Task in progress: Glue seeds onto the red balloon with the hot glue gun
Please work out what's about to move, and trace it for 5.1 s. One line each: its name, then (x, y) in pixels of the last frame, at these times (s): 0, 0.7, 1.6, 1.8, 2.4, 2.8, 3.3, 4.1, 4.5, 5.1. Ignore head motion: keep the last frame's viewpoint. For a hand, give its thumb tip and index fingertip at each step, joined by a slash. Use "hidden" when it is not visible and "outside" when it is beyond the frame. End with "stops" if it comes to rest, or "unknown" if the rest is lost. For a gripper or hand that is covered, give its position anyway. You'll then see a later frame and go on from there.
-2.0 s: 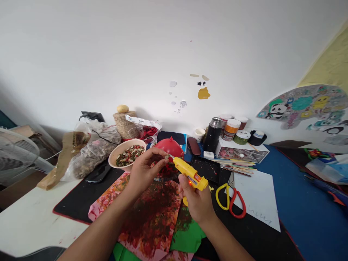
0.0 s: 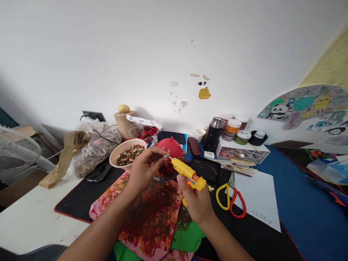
yellow hot glue gun: (188, 175) (186, 177) (192, 174) (190, 175) (191, 174) (195, 172) (197, 170) stops
small seed: (167, 154) (167, 155) (166, 154) (165, 153) (164, 153) (162, 153) (171, 158) (175, 165) stops
left hand: (169, 158)/(165, 155) (166, 159)/(165, 155) (169, 158)/(165, 155) (168, 157)/(164, 153) (166, 155)/(162, 152) (165, 156)/(160, 152) (173, 162)/(168, 158) (177, 168)/(173, 165) stops
right hand: (178, 174)/(180, 193) (176, 176)/(179, 194) (182, 173)/(178, 190) (181, 174)/(177, 191) (181, 173)/(178, 190) (185, 170)/(180, 185) (189, 167)/(179, 177) (191, 164)/(179, 168) stops

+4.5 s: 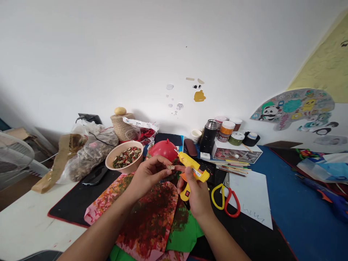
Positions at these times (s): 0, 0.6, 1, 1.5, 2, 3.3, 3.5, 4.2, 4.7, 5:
small seed: (171, 167) (172, 167) (156, 153) (157, 154) (152, 151) (165, 154) (165, 154) hidden hidden hidden
left hand: (173, 171)/(170, 167) (173, 170)/(171, 166) (157, 156)/(154, 152) (159, 158)/(155, 153) (154, 155)/(151, 149) (164, 156)/(166, 153) (165, 157)/(166, 149) (166, 161)/(173, 162) stops

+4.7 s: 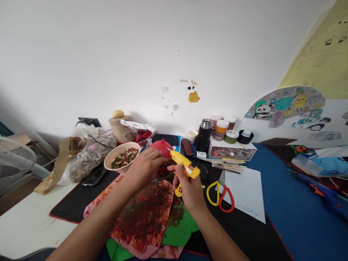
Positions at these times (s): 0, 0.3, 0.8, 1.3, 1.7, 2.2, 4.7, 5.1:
right hand: (177, 163)/(167, 170) (175, 164)/(166, 170) (172, 166)/(165, 175) (169, 169)/(167, 183) (169, 168)/(167, 182) (170, 168)/(168, 182) (170, 169)/(165, 171) (169, 170)/(164, 172)

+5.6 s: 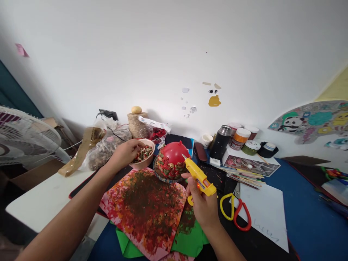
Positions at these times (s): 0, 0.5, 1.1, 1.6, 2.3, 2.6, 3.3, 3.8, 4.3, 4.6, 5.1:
yellow hot glue gun: (200, 178) (198, 179) (194, 182) (192, 182) (192, 182) (189, 184) (192, 186) (190, 186) (188, 187) stops
left hand: (139, 148)/(144, 148) (146, 154)/(149, 156) (149, 153)/(147, 156) (143, 152)/(143, 153) (151, 153)/(151, 155) (134, 152)/(133, 153) (142, 152)/(144, 153) (140, 150)/(147, 150) (144, 153)/(150, 155) (146, 154)/(148, 157) (145, 152)/(144, 155)
right hand: (189, 177)/(181, 175) (186, 179)/(180, 176) (182, 182)/(178, 179) (180, 183)/(176, 180) (181, 183)/(177, 181) (178, 184)/(174, 184) (180, 187)/(176, 183) (179, 187)/(174, 185) (177, 188)/(174, 188) stops

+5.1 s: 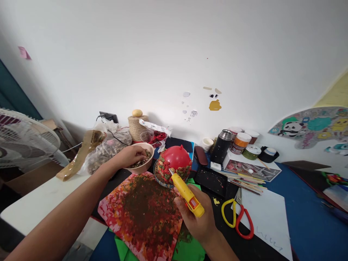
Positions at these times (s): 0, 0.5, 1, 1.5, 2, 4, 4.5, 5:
yellow hot glue gun: (187, 194) (198, 188) (212, 182) (210, 185) (217, 187) (226, 202) (216, 192) (206, 186)
small seed: hidden (170, 167) (194, 179) (190, 181) (196, 181) (197, 193) (193, 187) (188, 183)
left hand: (145, 156)/(144, 159) (171, 167)/(167, 171) (198, 179)/(191, 183) (192, 180)/(188, 181) (156, 151)/(157, 156) (148, 179)/(150, 169) (195, 188)/(194, 188) (190, 185)/(189, 180)
right hand: (176, 195)/(173, 196) (186, 190)/(181, 185) (196, 178)/(192, 179) (192, 180)/(191, 183) (197, 179)/(194, 185) (202, 188)/(196, 191) (196, 182)/(193, 185) (190, 181)/(189, 185)

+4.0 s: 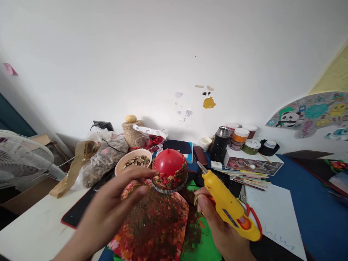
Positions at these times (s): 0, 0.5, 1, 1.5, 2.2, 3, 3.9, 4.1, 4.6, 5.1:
yellow hot glue gun: (228, 207) (217, 195) (206, 190) (204, 190) (196, 194) stops
small seed: (196, 199) (192, 193) (187, 188) (165, 170) (167, 170) stops
left hand: (142, 189)/(145, 178) (194, 193)/(194, 193) (189, 191)/(188, 184) (166, 171)/(166, 166) (167, 173)/(164, 169) (169, 175)/(169, 171) (171, 175)/(170, 172) (170, 175)/(169, 172) (169, 175)/(168, 171) (168, 174)/(167, 170)
right hand: (201, 193)/(196, 196) (195, 186)/(192, 190) (189, 186)/(188, 190) (194, 191)/(185, 193) (184, 196)/(179, 205) (184, 194)/(180, 209) (183, 193)/(183, 211) (183, 193)/(184, 214) stops

